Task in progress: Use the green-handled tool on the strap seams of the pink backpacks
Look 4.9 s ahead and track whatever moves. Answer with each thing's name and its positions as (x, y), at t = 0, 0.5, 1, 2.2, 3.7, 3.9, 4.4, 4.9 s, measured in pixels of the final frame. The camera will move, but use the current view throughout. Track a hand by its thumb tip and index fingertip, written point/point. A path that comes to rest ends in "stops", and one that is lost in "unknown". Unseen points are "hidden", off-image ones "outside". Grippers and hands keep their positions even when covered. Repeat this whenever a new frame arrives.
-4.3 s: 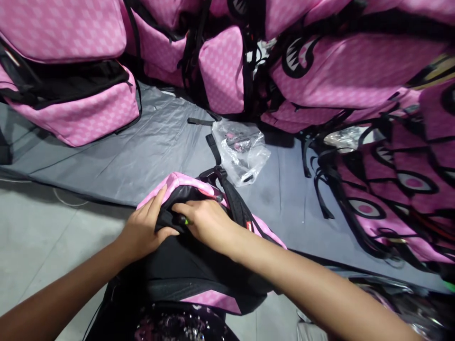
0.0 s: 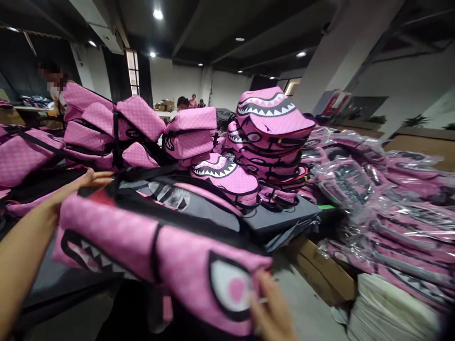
green-handled pen tool: hidden hidden (200, 252) (190, 229) (182, 224) stops
pink shark backpack: (151, 261) (148, 265) (143, 265) (142, 249) (133, 236) stops

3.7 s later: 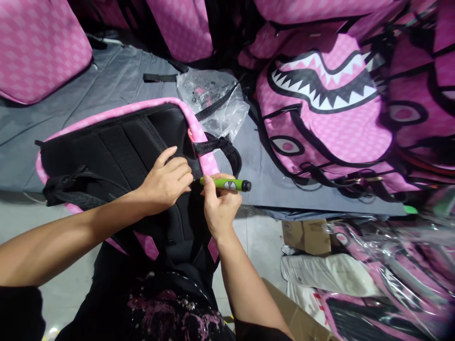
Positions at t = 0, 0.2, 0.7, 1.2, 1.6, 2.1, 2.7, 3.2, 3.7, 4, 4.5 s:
green-handled pen tool: (225, 184) (225, 182) (228, 180) (228, 180) (228, 183) hidden (208, 259) (224, 242) (207, 208) (217, 215) (217, 210)
pink shark backpack: (135, 175) (136, 176) (136, 174) (137, 178) (140, 182) (161, 241) (191, 247) (197, 237) (187, 230) (185, 223) (183, 220)
left hand: (193, 184)/(187, 181) (193, 184)/(188, 180) (193, 184)/(187, 180) (191, 183)/(187, 179) (186, 183)/(180, 172) (235, 315)/(181, 268) (183, 191)/(207, 147) (186, 190)/(214, 152) (186, 186)/(210, 149) (185, 182)/(211, 149) (186, 176)/(209, 147)

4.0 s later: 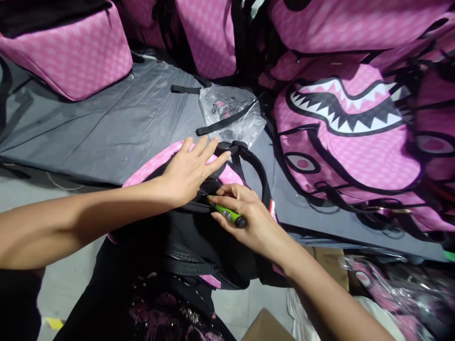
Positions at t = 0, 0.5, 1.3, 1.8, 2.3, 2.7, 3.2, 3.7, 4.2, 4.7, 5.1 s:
green-handled pen tool: (228, 214) (228, 209) (232, 207) (229, 207) (221, 204) (223, 203) (218, 204) (216, 202) (218, 201) (215, 199) (219, 201)
pink shark backpack: (196, 218) (194, 216) (194, 211) (194, 210) (190, 209) stops
left hand: (199, 181)/(228, 153) (201, 176)/(227, 152) (212, 176)/(239, 161) (206, 175)/(236, 161) (208, 174)/(235, 157) (205, 176)/(233, 152) (204, 174)/(231, 151) (205, 173)/(230, 151) (204, 170)/(233, 151) stops
right hand: (215, 213)/(207, 203) (216, 208)/(211, 203) (219, 205)/(214, 200) (214, 202)/(211, 198) (214, 202)/(207, 198) (211, 201)/(205, 196) (208, 199)/(202, 195) (207, 199)/(203, 195) (207, 197)/(206, 195) (205, 192)/(203, 191) (206, 192)/(204, 191)

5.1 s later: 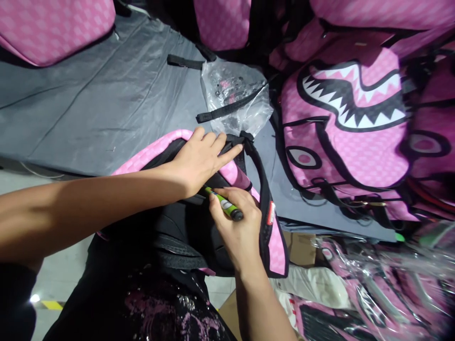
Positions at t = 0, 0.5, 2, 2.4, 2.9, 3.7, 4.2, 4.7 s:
green-handled pen tool: (224, 204) (222, 204) (194, 195) (187, 191) (199, 194) (188, 191) (183, 191) (191, 193)
pink shark backpack: (192, 208) (191, 211) (204, 224) (194, 220) (191, 221) (189, 219) (185, 216) (190, 219)
left hand: (209, 162)/(238, 143) (206, 166)/(237, 143) (162, 166)/(189, 119) (162, 165)/(186, 120) (161, 165)/(186, 122) (158, 163)/(184, 122) stops
right hand: (209, 192)/(207, 191) (206, 192)/(203, 190) (180, 188)/(177, 185) (180, 188)/(178, 184) (188, 194)/(185, 186) (183, 195)/(174, 187) stops

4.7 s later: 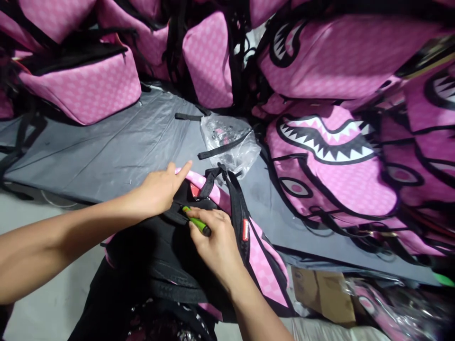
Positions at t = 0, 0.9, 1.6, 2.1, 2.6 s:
green-handled pen tool: (196, 221) hidden (264, 187) (245, 207) hidden
pink shark backpack: (196, 246) (198, 239) (198, 238) (196, 249) (187, 252)
left hand: (167, 194)/(189, 163) (168, 193)/(186, 163) (169, 193)/(187, 163) (172, 200)/(190, 161) (157, 215)/(149, 178)
right hand: (190, 222)/(182, 215) (256, 181)/(251, 176) (240, 178)/(236, 177) (233, 200)/(226, 199) (197, 214)/(188, 217)

